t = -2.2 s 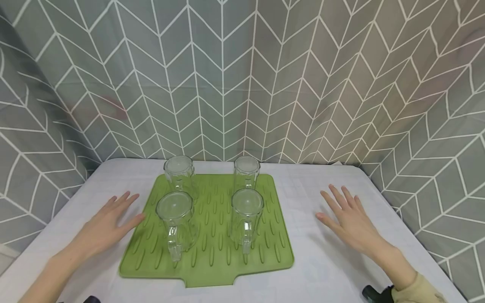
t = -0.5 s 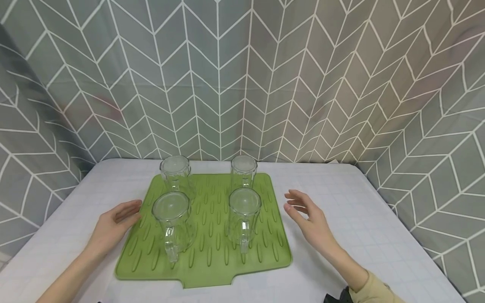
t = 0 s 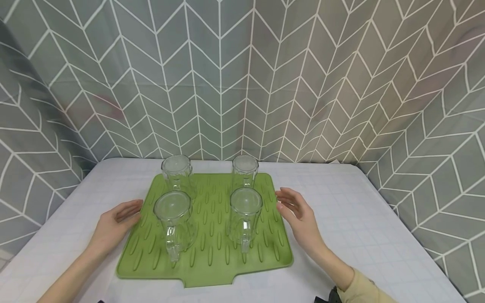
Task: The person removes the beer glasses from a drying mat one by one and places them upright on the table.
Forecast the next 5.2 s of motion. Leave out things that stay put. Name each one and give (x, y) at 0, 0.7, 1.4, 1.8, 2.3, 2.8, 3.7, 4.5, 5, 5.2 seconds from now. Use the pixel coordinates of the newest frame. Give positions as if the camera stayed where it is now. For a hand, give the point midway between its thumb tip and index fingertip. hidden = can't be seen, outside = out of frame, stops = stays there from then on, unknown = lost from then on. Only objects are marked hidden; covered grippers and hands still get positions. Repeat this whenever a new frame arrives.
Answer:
right hand: (278, 199) (266, 201) (251, 203) (246, 205) (247, 206) (248, 206) (250, 205) (254, 204) stops

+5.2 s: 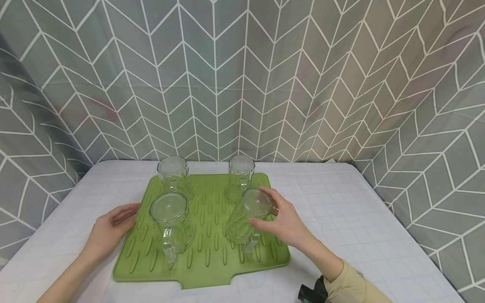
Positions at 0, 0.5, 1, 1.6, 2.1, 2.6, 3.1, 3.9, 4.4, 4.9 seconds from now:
clear glass beer mug: (248, 218) (249, 218) (253, 218) (255, 218) (258, 218) (261, 218) (265, 216) (267, 217) (268, 215) (270, 214)
right hand: (252, 205) (254, 205) (258, 206) (261, 208) (266, 210) (269, 211) (278, 212) (287, 216) stops

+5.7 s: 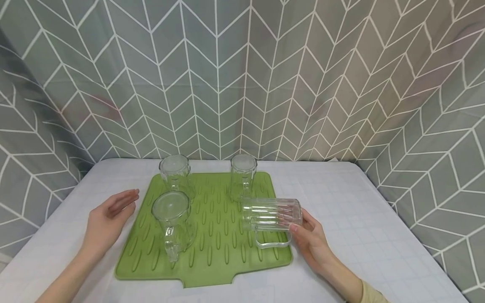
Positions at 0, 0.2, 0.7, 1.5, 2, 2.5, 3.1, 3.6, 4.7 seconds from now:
left hand: (130, 198) (130, 193) (136, 189) (160, 189) (183, 196) (201, 202) (226, 223) (227, 223) (232, 232)

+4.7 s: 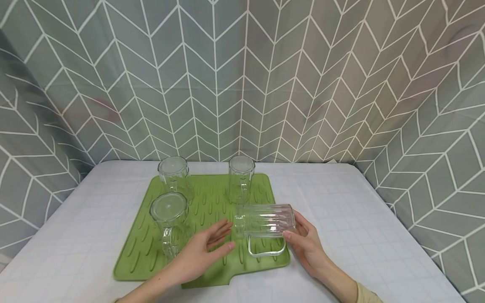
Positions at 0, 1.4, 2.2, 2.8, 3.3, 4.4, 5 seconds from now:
right hand: (284, 222) (282, 222) (281, 222) (279, 225) (277, 228) (272, 232) (268, 237)

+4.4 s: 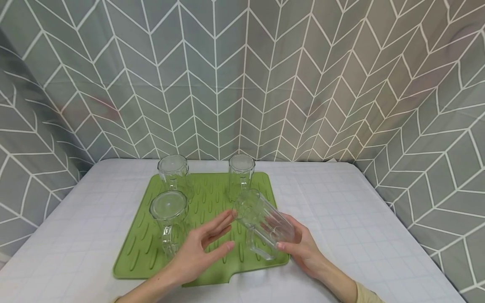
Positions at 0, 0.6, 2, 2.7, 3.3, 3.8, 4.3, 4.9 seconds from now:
clear glass beer mug: (265, 221) (263, 224) (265, 232) (266, 236) (265, 234) (266, 232) (267, 231) (271, 228)
left hand: (230, 227) (232, 231) (238, 241) (240, 245) (240, 242) (236, 233) (203, 209) (131, 164)
right hand: (272, 231) (268, 236) (265, 237) (266, 239) (266, 237) (268, 234) (269, 233) (272, 231)

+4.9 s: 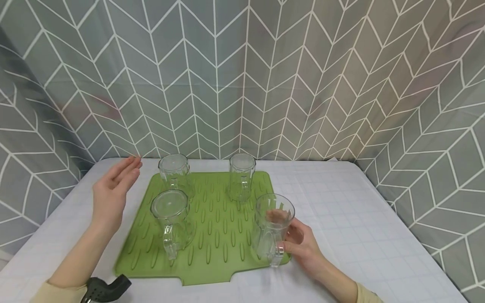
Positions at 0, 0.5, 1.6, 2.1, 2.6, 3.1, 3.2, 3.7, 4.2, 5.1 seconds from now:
clear glass beer mug: (271, 227) (273, 227) (281, 219) (289, 215) (301, 207) (309, 203) (310, 203) (318, 199) (323, 197) (327, 192)
left hand: (131, 164) (130, 187) (139, 194) stops
right hand: (273, 230) (276, 230) (285, 223) (292, 217) (303, 211) (313, 206) (314, 205) (322, 203) (327, 201) (331, 196)

